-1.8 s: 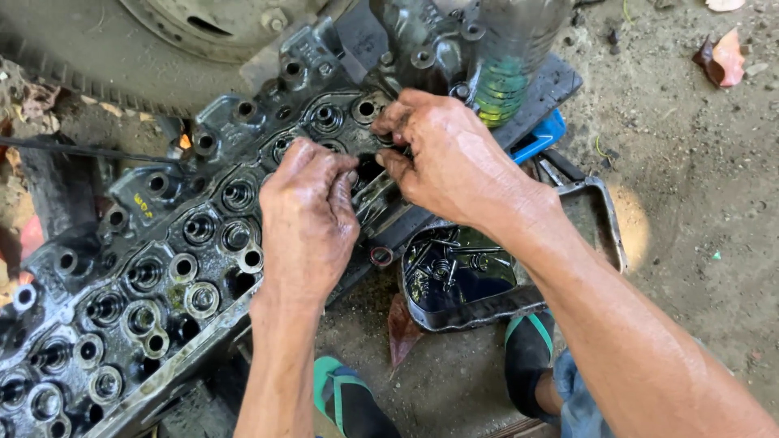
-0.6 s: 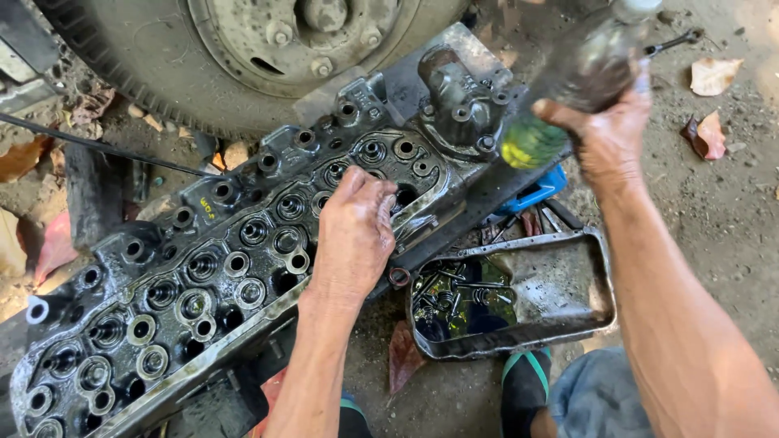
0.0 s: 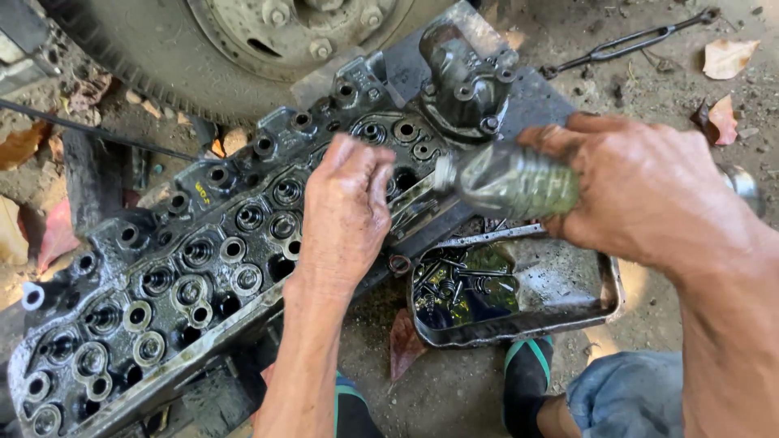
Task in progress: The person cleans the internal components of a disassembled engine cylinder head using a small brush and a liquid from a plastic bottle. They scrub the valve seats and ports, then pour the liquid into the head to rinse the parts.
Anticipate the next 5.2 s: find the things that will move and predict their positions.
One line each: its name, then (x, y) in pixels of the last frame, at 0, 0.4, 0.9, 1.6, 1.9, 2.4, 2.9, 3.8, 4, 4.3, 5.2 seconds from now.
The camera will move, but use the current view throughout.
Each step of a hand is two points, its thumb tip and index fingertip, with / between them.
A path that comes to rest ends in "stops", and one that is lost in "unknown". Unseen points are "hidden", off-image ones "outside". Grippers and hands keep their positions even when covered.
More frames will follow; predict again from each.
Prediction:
clear plastic bottle with yellow-green liquid: (584, 185) (593, 189) (588, 192) (588, 190) (537, 157) (554, 70) (543, 67) stops
left hand: (382, 174)/(390, 166) (379, 174)/(390, 170) (379, 160)/(391, 164) (372, 155)/(387, 157) (373, 156)/(384, 155) (382, 173)/(398, 166) (383, 169)/(394, 154) (380, 177)/(389, 177) (390, 181)/(399, 182) (393, 178)/(400, 179) (392, 175)/(399, 174)
right hand: (549, 224)/(537, 141) (569, 208)/(521, 148) (567, 210)/(515, 150) (551, 199)/(519, 157) (552, 214)/(530, 117) (519, 102)/(552, 41) (564, 117)/(575, 102) (429, 171)/(428, 159) stops

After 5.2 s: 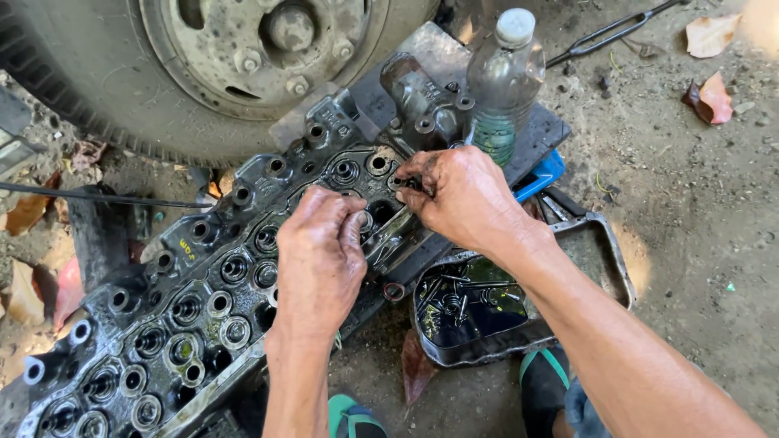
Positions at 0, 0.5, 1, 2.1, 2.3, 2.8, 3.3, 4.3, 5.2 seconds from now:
left hand: (363, 209)/(369, 207) (363, 206)/(372, 208) (365, 206)/(373, 208) (357, 201)/(367, 201) (379, 205)/(370, 193) (360, 198)/(366, 189) (371, 212)/(372, 209) (368, 208)/(376, 209) (328, 226)/(324, 198)
right hand: (409, 196)/(401, 184) (411, 195)/(407, 185) (411, 194)/(403, 180) (414, 194)/(428, 196) (412, 194)/(406, 182) (413, 193)/(404, 182) (411, 196)/(403, 184) (412, 199)/(430, 204) (365, 205)/(366, 203)

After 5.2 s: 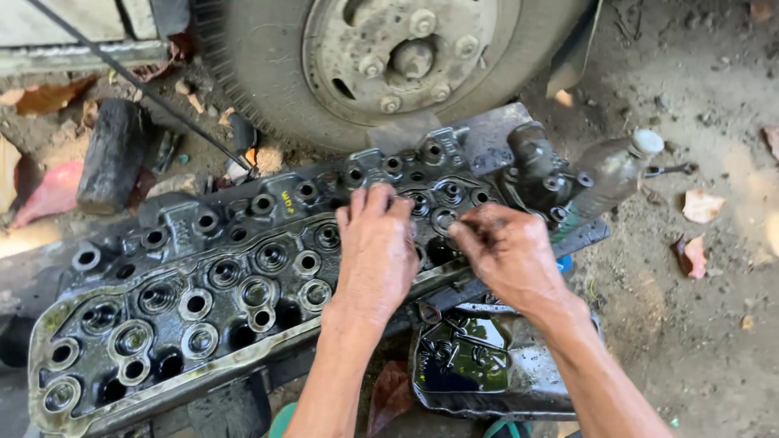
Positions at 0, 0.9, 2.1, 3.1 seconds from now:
left hand: (406, 235)/(413, 210) (428, 274)/(429, 236) (428, 272)/(427, 240) (431, 286)/(430, 235)
right hand: (458, 231)/(457, 229) (468, 229)/(472, 225) (475, 226)/(481, 225) (465, 227)/(468, 227)

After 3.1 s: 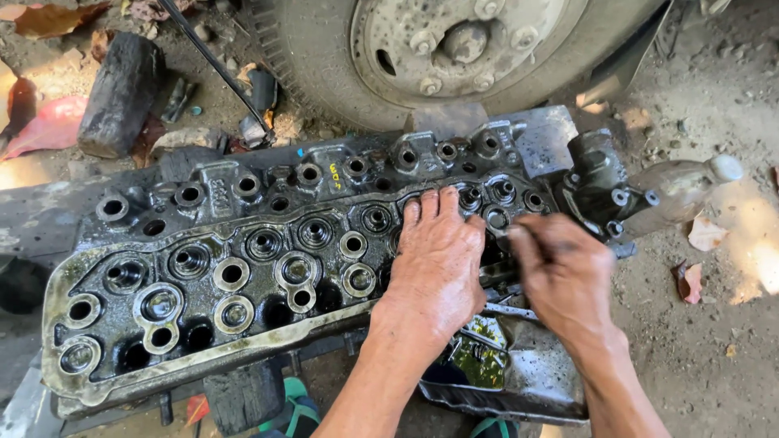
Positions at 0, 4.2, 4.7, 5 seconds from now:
left hand: (462, 285)/(467, 233) (511, 242)/(493, 209) (514, 247)/(497, 214) (520, 245)/(504, 208)

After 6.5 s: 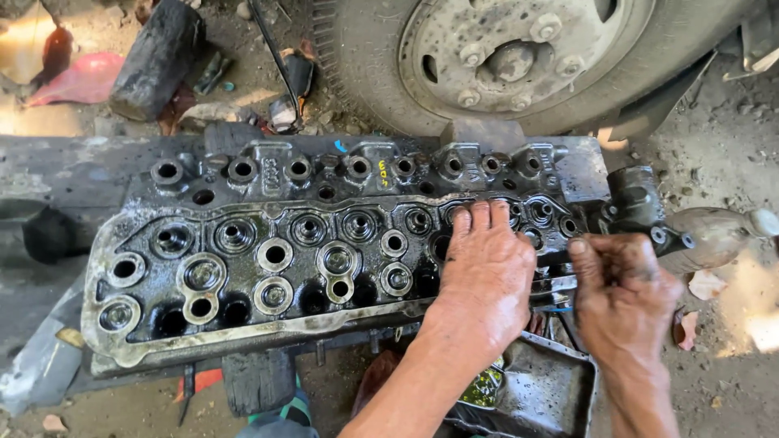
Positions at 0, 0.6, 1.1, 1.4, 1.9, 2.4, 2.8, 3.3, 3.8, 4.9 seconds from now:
short black rubber tube tool: hidden hidden hidden hidden (608, 260) (576, 198) (525, 183) (573, 205) (583, 209) (586, 203)
left hand: (504, 275)/(501, 256) (499, 279)/(498, 253) (497, 286)/(497, 251) (493, 285)/(496, 250) (606, 284)/(639, 248) (568, 200)/(577, 191) (522, 177)/(528, 167) (570, 203)/(579, 193) (574, 218)/(593, 210) (593, 231)/(595, 197)
right hand: (567, 244)/(581, 253) (556, 247)/(571, 255) (556, 247)/(567, 254) (549, 248)/(554, 256) (635, 249)/(646, 253) (751, 250)/(762, 255) (768, 271)/(775, 279) outside outside (597, 249)/(610, 247)

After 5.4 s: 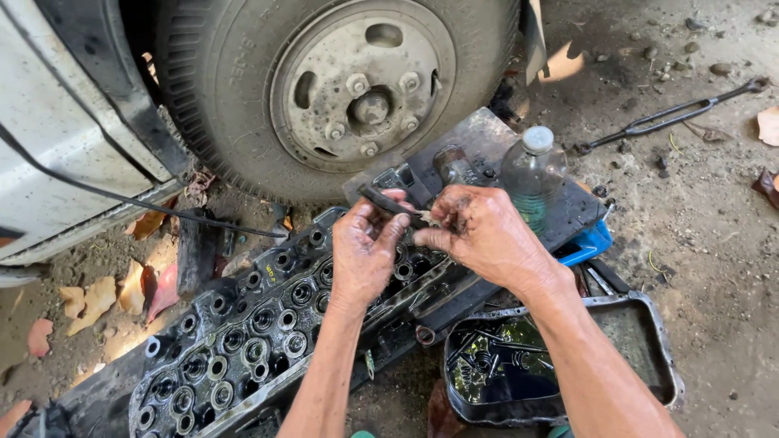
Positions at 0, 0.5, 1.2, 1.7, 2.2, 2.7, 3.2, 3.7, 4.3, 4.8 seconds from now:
clear plastic bottle with yellow-green liquid: (532, 180) (532, 180) (532, 180) (532, 180) (532, 180) (532, 180) (532, 180) (539, 176) (569, 271) (522, 204)
short black rubber tube tool: (393, 207) (398, 198) (404, 209) hidden hidden hidden hidden hidden (406, 216) (435, 254)
left hand: (407, 219)/(400, 192) (399, 207)/(394, 174) (408, 229)/(417, 212) (412, 204)/(420, 197) (408, 215)/(414, 200) (407, 203)/(408, 203) (404, 213)/(405, 216) (424, 207)/(422, 216) (389, 204)/(390, 207) (392, 249)/(398, 243)
right hand: (424, 238)/(439, 226) (438, 226)/(450, 224) (414, 210)/(410, 185) (485, 158)/(496, 158) (523, 160)/(531, 168) (517, 166)/(527, 169) (518, 209)/(545, 135) (508, 210)/(525, 170) (554, 301)/(556, 249) (502, 231)/(513, 190)

